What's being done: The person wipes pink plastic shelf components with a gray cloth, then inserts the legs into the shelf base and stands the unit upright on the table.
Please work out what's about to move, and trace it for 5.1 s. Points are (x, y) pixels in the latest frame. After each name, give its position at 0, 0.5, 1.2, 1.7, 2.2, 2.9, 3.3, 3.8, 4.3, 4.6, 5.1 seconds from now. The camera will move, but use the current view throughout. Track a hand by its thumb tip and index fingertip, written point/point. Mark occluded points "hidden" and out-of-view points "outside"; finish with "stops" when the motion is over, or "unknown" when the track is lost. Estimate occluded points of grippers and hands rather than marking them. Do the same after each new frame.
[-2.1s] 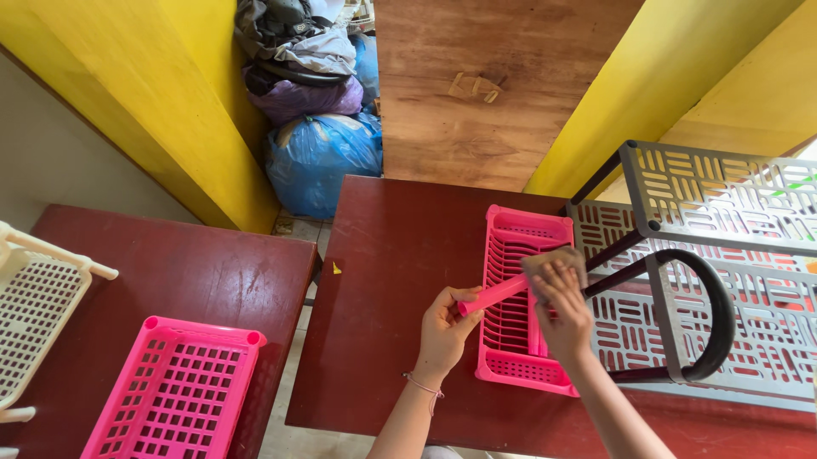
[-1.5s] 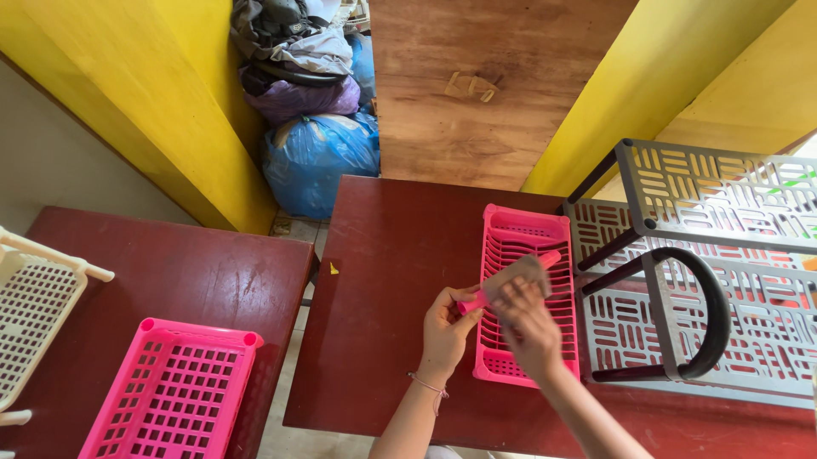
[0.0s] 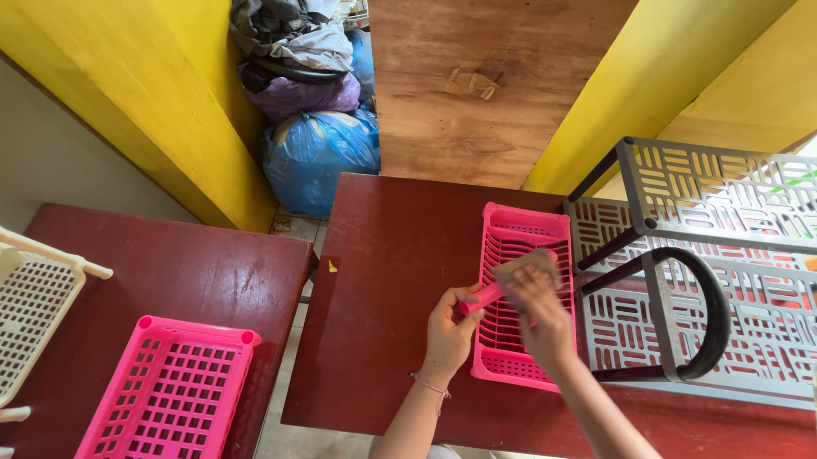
gray cloth: (527, 270) (527, 279) (503, 285) (502, 284) (503, 274) (544, 269) (524, 276) (518, 279) (512, 275) (525, 271) (520, 277)
left hand: (480, 310)/(475, 301) (482, 306)/(469, 297) (482, 310)/(467, 299) (483, 306)/(468, 297) (473, 294)/(459, 292) (480, 307)/(460, 284) (482, 304)/(466, 285) (484, 305)/(470, 296) (473, 302)/(458, 295) (469, 300)/(457, 295) (480, 307)/(467, 291)
right hand: (527, 307)/(512, 284) (522, 307)/(514, 287) (502, 320)/(493, 303) (504, 321)/(492, 304) (504, 316)/(487, 300) (536, 294)/(529, 275) (519, 309)/(511, 292) (514, 315)/(505, 300) (507, 314)/(498, 299) (516, 303)/(509, 292) (514, 304)/(508, 288)

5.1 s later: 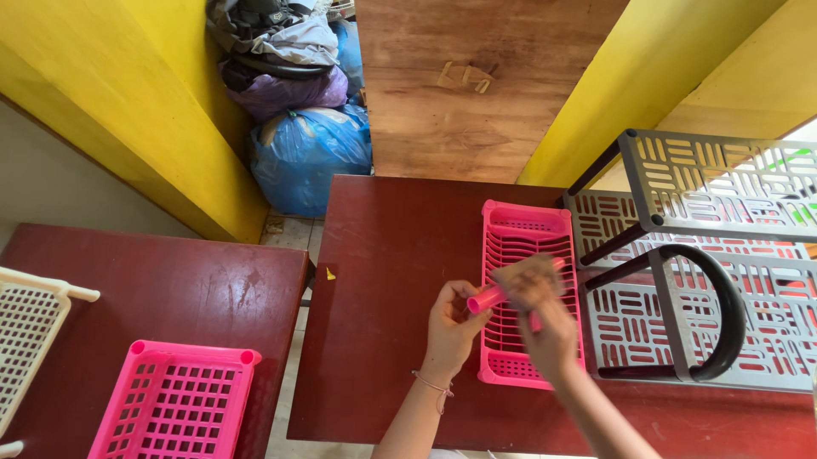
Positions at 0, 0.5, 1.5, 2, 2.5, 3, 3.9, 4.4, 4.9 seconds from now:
gray cloth: (527, 278) (522, 280) (564, 279) (577, 277) (536, 276) (514, 274) (412, 321) (362, 359) (325, 394)
pink plastic shelf leg: (514, 284) (511, 285) (522, 304) (529, 311) (516, 305) (502, 298) (399, 348) (300, 403) (262, 429)
left hand: (488, 309)/(474, 294) (482, 309)/(470, 300) (492, 326)/(500, 320) (498, 334)/(507, 328) (490, 341)/(498, 328) (489, 348)/(489, 331) (384, 399)/(361, 369) outside/(263, 447) outside
right hand: (522, 305)/(515, 290) (517, 309)/(513, 297) (557, 301)/(549, 291) (572, 298)/(565, 286) (540, 294)/(537, 280) (538, 273)/(536, 262) (408, 346)/(396, 341) (366, 326)/(353, 320) (326, 363)/(314, 359)

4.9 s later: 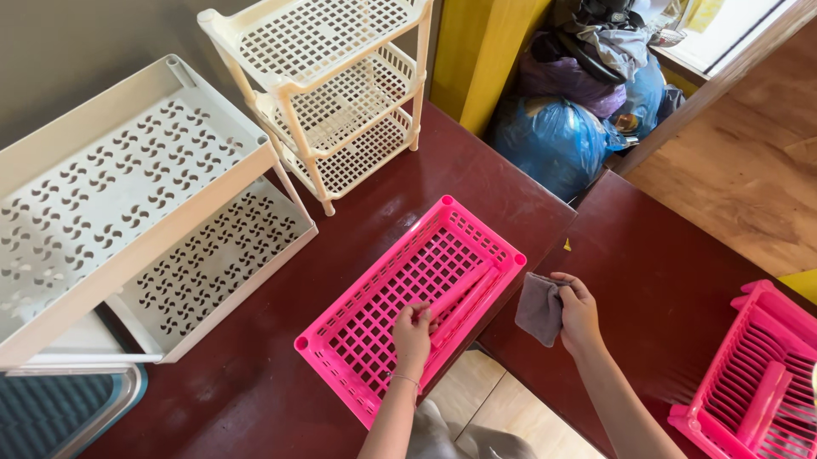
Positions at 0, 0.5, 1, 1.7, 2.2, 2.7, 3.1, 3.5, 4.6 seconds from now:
gray cloth: (540, 307) (553, 316) (633, 358) (744, 414) (709, 390) (777, 377) outside (816, 355) outside
pink plastic shelf leg: (456, 293) (461, 283) (443, 244) stops
pink plastic shelf leg: (760, 402) (760, 402) (760, 402) (760, 402) (744, 371) (766, 347) (804, 343) outside outside
left hand: (427, 309)/(429, 306) (443, 301)/(442, 295) (598, 318)/(603, 312) (718, 408)/(720, 399) (696, 404)/(696, 392) (714, 352)/(725, 307) (729, 325)/(731, 319) (753, 336)/(754, 332) (772, 340)/(765, 303)
right hand: (562, 286)/(553, 276) (578, 298)/(570, 287) (669, 352)/(666, 337) (757, 399)/(766, 393) (695, 413)/(720, 384) (767, 400)/(789, 369) outside (787, 367)/(812, 352) outside

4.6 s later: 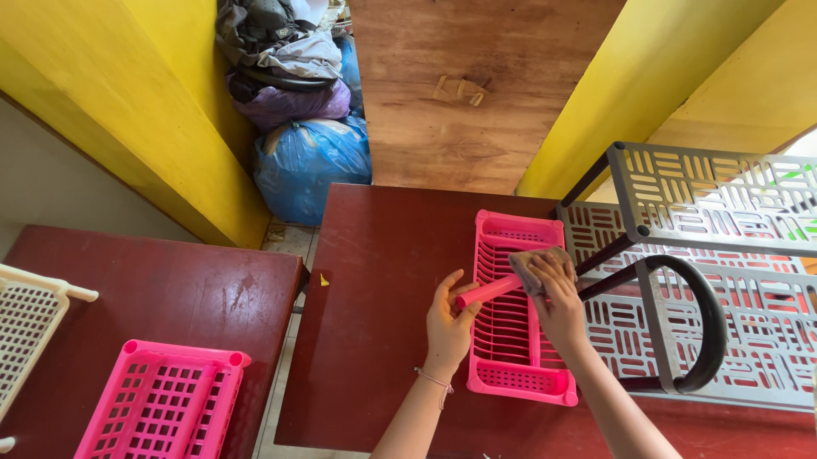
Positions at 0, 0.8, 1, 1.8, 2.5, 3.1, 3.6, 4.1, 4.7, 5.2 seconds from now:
gray cloth: (540, 269) (493, 290) (543, 269) (501, 290) (543, 263) (577, 262) (521, 276) (499, 298) (502, 291) (499, 287)
pink plastic shelf leg: (507, 284) (510, 280) (506, 282) (516, 285) (507, 283) (507, 293) (506, 305) (477, 258) (484, 249) (484, 252)
left hand: (478, 302)/(460, 270) (476, 304)/(469, 272) (475, 299)/(473, 283) (469, 298)/(473, 290) (482, 317)/(481, 299) (477, 314)/(491, 303) (488, 318)/(500, 306) (492, 314)/(480, 274) (493, 305)/(482, 263) (492, 297)/(480, 261)
right hand: (532, 290)/(530, 269) (493, 318)/(489, 305) (535, 291)/(534, 275) (498, 317)/(494, 300) (549, 280)/(553, 264) (582, 275)/(577, 273) (526, 304)/(521, 279) (507, 320)/(510, 294) (508, 303)/(509, 287) (502, 298)/(507, 279)

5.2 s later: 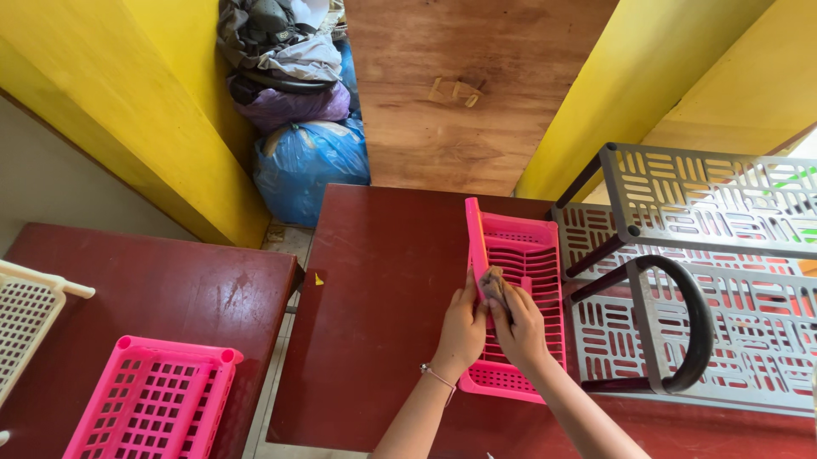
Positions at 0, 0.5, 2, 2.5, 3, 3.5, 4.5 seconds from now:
gray cloth: (493, 289) (504, 291) (544, 299) (522, 312) (498, 318) (508, 308) (474, 283)
pink plastic shelf leg: (479, 254) (489, 256) (523, 340) (500, 350) (474, 347) (480, 342) (448, 337)
left hand: (486, 300)/(474, 263) (496, 300)/(491, 268) (520, 387)/(520, 341) (491, 407)/(495, 357) (458, 400)/(464, 350) (459, 392)/(465, 345) (436, 372)/(441, 330)
right hand: (496, 300)/(502, 282) (504, 299)/(508, 279) (547, 312)/(548, 288) (530, 316)/(535, 296) (511, 320)/(512, 299) (517, 312)/(527, 293) (484, 282)/(490, 262)

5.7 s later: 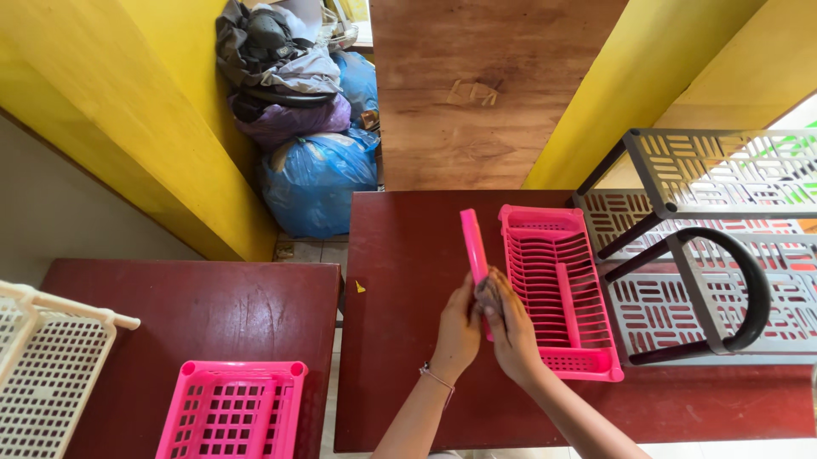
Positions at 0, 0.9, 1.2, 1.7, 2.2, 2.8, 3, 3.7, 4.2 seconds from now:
gray cloth: (488, 296) (494, 299) (466, 321) (363, 417) (343, 407) (362, 388) (385, 372) (547, 309) (565, 310)
pink plastic shelf leg: (479, 270) (464, 286) (433, 338) (304, 435) outside (269, 449) outside stops
left hand: (479, 302)/(476, 267) (484, 307)/(474, 290) (458, 341)/(438, 327) (338, 422)/(319, 416) outside (295, 455)/(271, 441) (312, 422)/(297, 409) (524, 352)/(515, 333) (537, 357)/(533, 342)
right hand: (491, 307)/(496, 275) (498, 315)/(492, 290) (471, 310)/(454, 306) (351, 388)/(339, 390) (335, 385)/(337, 381) (358, 368)/(356, 367) (386, 350)/(381, 354) (539, 321)/(558, 294) (566, 321)/(575, 294)

